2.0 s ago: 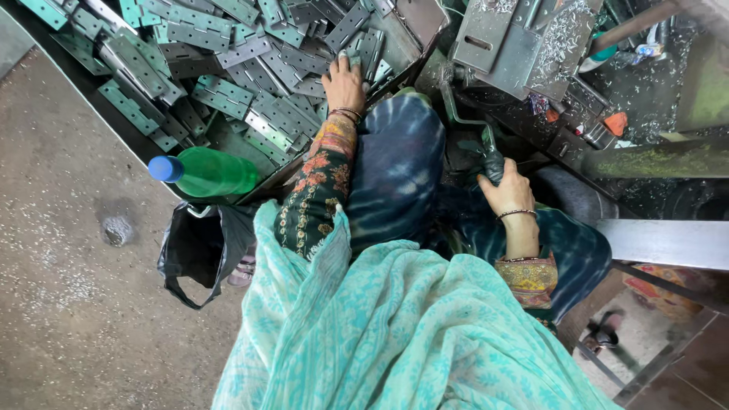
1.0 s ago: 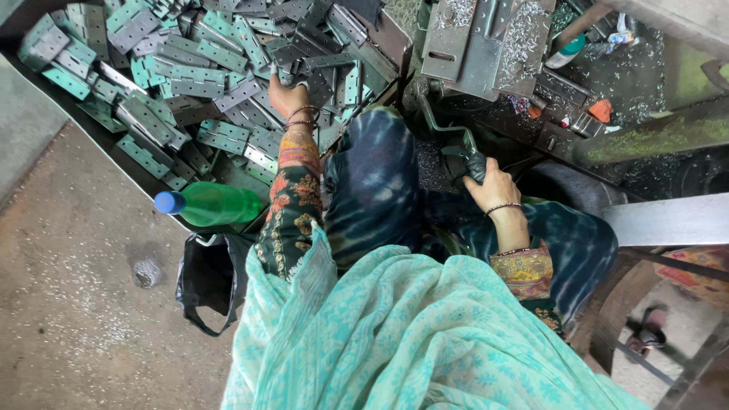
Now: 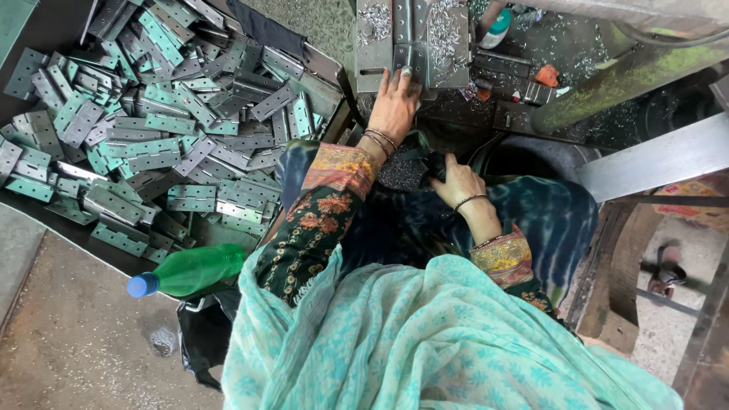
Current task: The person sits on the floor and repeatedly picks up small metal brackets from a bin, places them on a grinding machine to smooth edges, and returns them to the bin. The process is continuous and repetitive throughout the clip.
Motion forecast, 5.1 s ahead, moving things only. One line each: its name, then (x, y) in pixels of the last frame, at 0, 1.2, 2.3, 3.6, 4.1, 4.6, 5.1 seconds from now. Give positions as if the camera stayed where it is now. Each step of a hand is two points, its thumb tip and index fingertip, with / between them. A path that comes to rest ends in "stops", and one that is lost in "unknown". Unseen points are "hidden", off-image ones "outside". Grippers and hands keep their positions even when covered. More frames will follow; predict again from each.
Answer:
steel hinge: (406, 59) (408, 37) (411, 44) stops
bent metal lever with wrapped grip: (432, 157) (432, 159) (430, 171) (431, 176) (434, 156) (434, 163) (434, 171)
left hand: (416, 102)/(417, 83) (408, 83)/(402, 71) (408, 83)/(406, 81) (408, 95)/(406, 91) (407, 96)/(406, 92) (406, 95)/(405, 93) (413, 88)/(408, 90)
right hand: (431, 181)/(451, 156) (431, 187)/(449, 167) (428, 194)/(446, 172) (426, 188)/(445, 172) (436, 180)/(455, 161) (434, 186)/(453, 169) (429, 192)/(448, 174)

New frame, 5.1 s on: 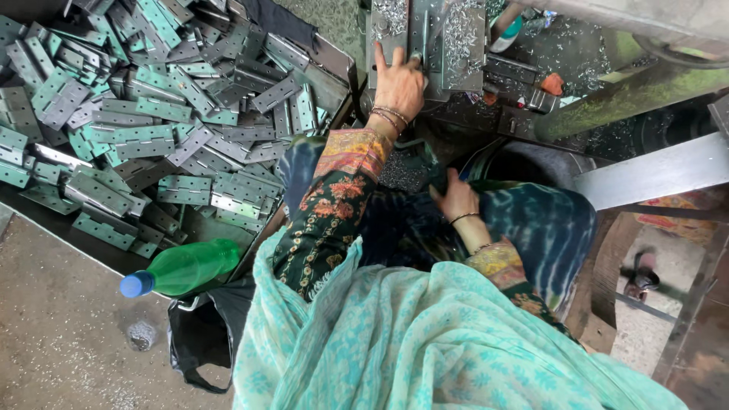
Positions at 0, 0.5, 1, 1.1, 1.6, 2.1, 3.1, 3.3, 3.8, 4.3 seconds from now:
steel hinge: (424, 36) (421, 30) (419, 18) (420, 15) (419, 7) (418, 65) (448, 61) (430, 69) (425, 56) (421, 53)
bent metal lever with wrapped grip: (436, 167) (433, 172) (432, 161) (431, 166) (433, 162) (438, 156) (444, 158) (444, 158) (442, 152) (435, 166)
left hand: (419, 81)/(414, 83) (415, 69)/(412, 71) (409, 58)/(406, 55) (413, 52)/(409, 51) (412, 51)/(407, 42) (413, 95)/(410, 80) (396, 65)/(389, 46) (417, 77)/(410, 62) (428, 88)/(411, 81) (429, 85)/(412, 77)
right hand: (429, 189)/(449, 170) (424, 186)/(443, 168) (432, 185)/(451, 165) (427, 186)/(446, 166) (429, 185)/(448, 167) (434, 179)/(454, 163) (468, 85)/(477, 79) (447, 102)/(451, 89) (443, 168)/(454, 139) (431, 190)/(448, 159)

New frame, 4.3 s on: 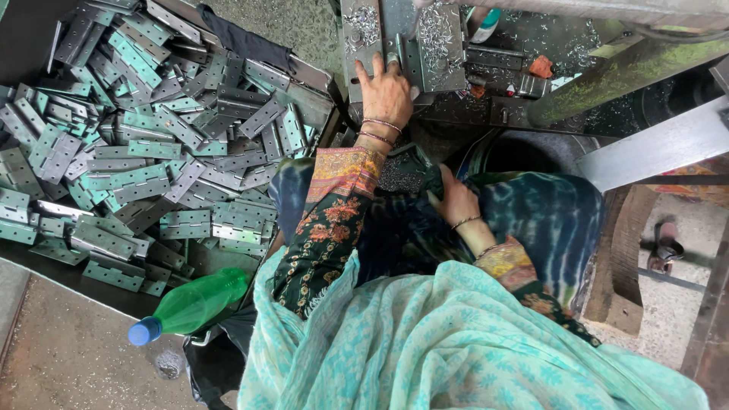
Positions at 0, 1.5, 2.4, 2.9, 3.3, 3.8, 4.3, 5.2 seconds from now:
steel hinge: (403, 61) (400, 42) (397, 28) (396, 24) (382, 22) stops
steel hinge: (290, 130) (290, 130) (290, 130) (290, 130) (290, 130) (290, 130) (278, 116) (266, 134)
bent metal lever with wrapped grip: (431, 171) (429, 175) (426, 171) (427, 176) (427, 170) (418, 161) (414, 160) (413, 158)
left hand: (415, 92)/(398, 86) (403, 74)/(397, 67) (402, 74)/(393, 63) (402, 69)/(393, 59) (386, 71)/(375, 46) (277, 145)/(262, 132) (286, 129)/(281, 120) (283, 146)/(272, 126)
right hand: (429, 195)/(443, 162) (425, 192)/(441, 167) (423, 191)/(440, 167) (423, 194)/(441, 169) (425, 193)/(442, 166) (419, 186)/(436, 162) stops

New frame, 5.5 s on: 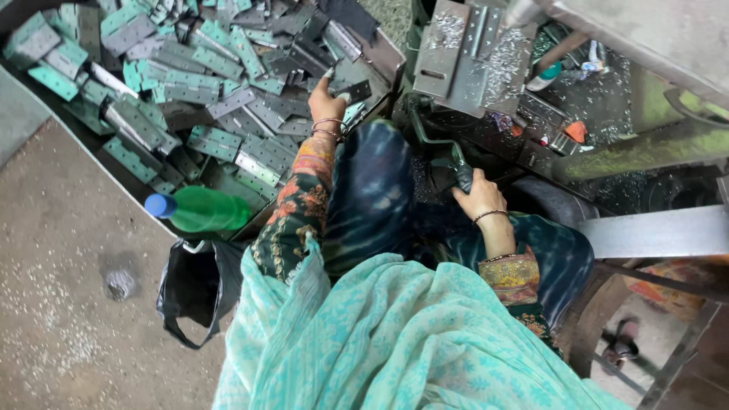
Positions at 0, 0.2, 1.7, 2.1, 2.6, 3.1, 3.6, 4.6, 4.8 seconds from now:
steel hinge: (351, 92) (392, 57) (470, 68) (468, 61) (475, 54) (473, 56) (471, 56) stops
bent metal lever with wrapped grip: (461, 167) (460, 166) (455, 186) (461, 171) (458, 180) (457, 181) (458, 178) (454, 180) (455, 174)
left hand: (348, 95)/(330, 67) (385, 69)/(374, 35) (468, 102)/(464, 95) (458, 89)/(454, 84) (458, 91)/(456, 89) (457, 92)/(459, 84) (453, 92)/(454, 90) (463, 82)/(454, 84) (460, 88)/(450, 91)
right hand: (454, 190)/(473, 176) (452, 190)/(474, 174) (443, 203)/(464, 186) (456, 195)/(479, 173) (451, 198)/(474, 179) (446, 201)/(468, 182) (451, 198)/(474, 178) (445, 197)/(467, 179) (451, 196)/(472, 177)

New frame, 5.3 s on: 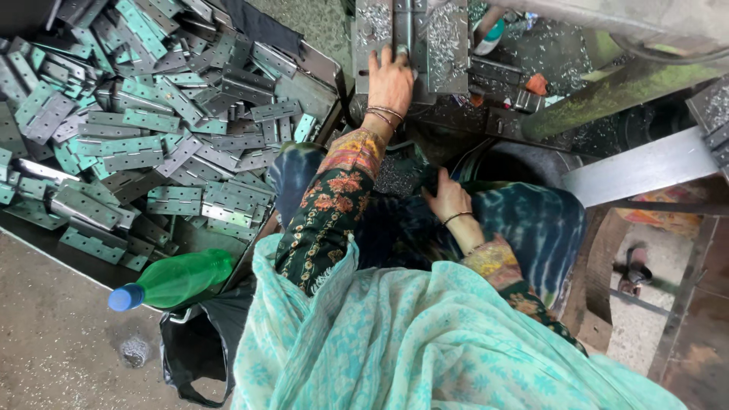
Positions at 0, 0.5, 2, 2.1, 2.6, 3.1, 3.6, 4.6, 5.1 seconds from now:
steel hinge: (409, 36) (410, 32) (409, 26) (414, 27) (410, 43) (405, 65) (423, 67) (409, 59) (406, 41)
bent metal lever with wrapped grip: (427, 170) (425, 169) (423, 174) (427, 172) (432, 158) (428, 154) (431, 159) (425, 148) (425, 162)
left hand: (414, 71)/(405, 68) (415, 74)/(410, 76) (403, 67)/(399, 55) (404, 64)/(403, 54) (409, 85)/(403, 76) (410, 97)/(410, 83) (404, 65)/(399, 55) (415, 93)/(401, 81) (408, 80)/(399, 72)
right hand: (423, 189)/(441, 164) (422, 185)/(441, 165) (420, 192)/(437, 170) (419, 194)/(436, 173) (431, 180)/(449, 159) (427, 179)/(446, 155) (445, 118)/(462, 94) (422, 144)/(431, 113) (421, 188)/(436, 159)

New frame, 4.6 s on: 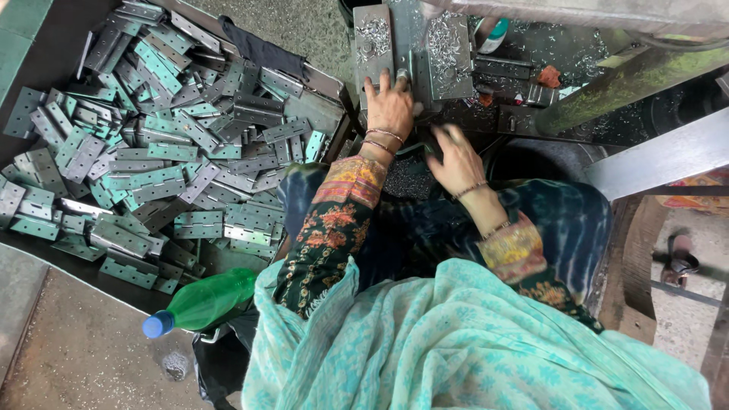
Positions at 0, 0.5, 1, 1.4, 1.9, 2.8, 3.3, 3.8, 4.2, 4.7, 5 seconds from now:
steel hinge: (410, 75) (406, 59) (406, 57) (404, 43) (405, 38) hidden hidden (390, 36) stops
steel hinge: (314, 146) (314, 146) (314, 146) (314, 146) (314, 146) (314, 146) (314, 146) (306, 132) (299, 134) (295, 133) (282, 127)
bent metal lever with wrapped grip: (433, 159) (435, 172) (434, 184) (437, 173) (436, 177) (437, 174) (429, 164) stops
left hand: (418, 106)/(404, 96) (411, 95)/(402, 88) (408, 86)/(401, 79) (400, 77)/(398, 74) (413, 84)/(402, 71) (368, 95)/(365, 77) (286, 171)/(278, 158) (311, 142)/(310, 129) (310, 146)/(295, 121) (306, 147)/(295, 124) (289, 133)/(266, 114)
right hand: (429, 156)/(435, 125) (432, 198)/(445, 168) (430, 200)/(446, 174) (438, 202)/(453, 173) (433, 196)/(449, 171) (437, 200)/(451, 172) (428, 193)/(444, 164) (426, 193)/(441, 165) stops

